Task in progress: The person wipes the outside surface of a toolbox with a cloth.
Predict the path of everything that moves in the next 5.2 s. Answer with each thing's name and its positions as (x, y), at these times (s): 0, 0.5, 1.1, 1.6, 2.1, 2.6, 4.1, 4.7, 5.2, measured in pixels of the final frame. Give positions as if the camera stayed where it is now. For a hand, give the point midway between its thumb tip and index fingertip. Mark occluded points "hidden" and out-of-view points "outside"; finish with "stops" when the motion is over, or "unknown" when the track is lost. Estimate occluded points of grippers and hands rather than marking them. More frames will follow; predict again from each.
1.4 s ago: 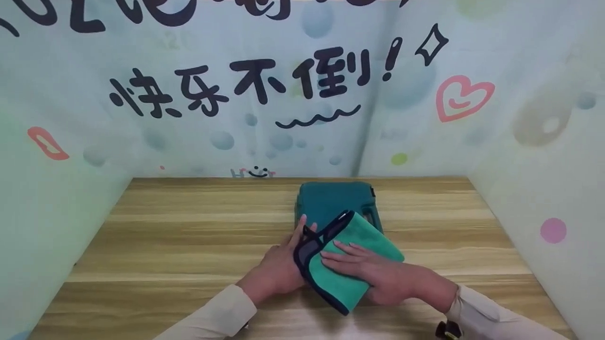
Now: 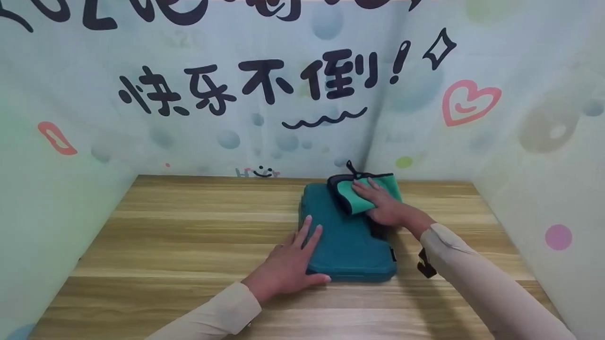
right hand: (359, 190) (366, 198) (376, 228) (375, 251) (333, 263) (325, 259) (312, 194) (325, 194) (364, 184)

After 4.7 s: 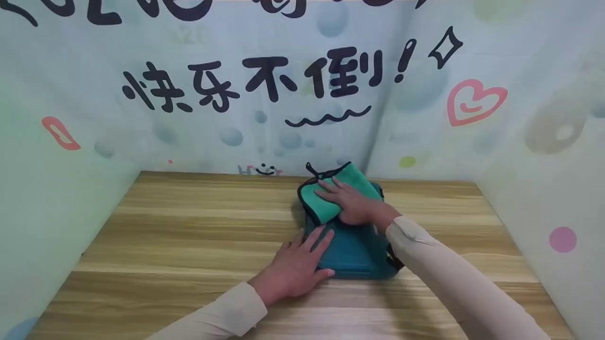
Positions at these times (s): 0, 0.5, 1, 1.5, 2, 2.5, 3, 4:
right hand: (328, 193) (366, 183) (370, 199) (374, 230) (373, 249) (347, 249) (340, 222) unknown

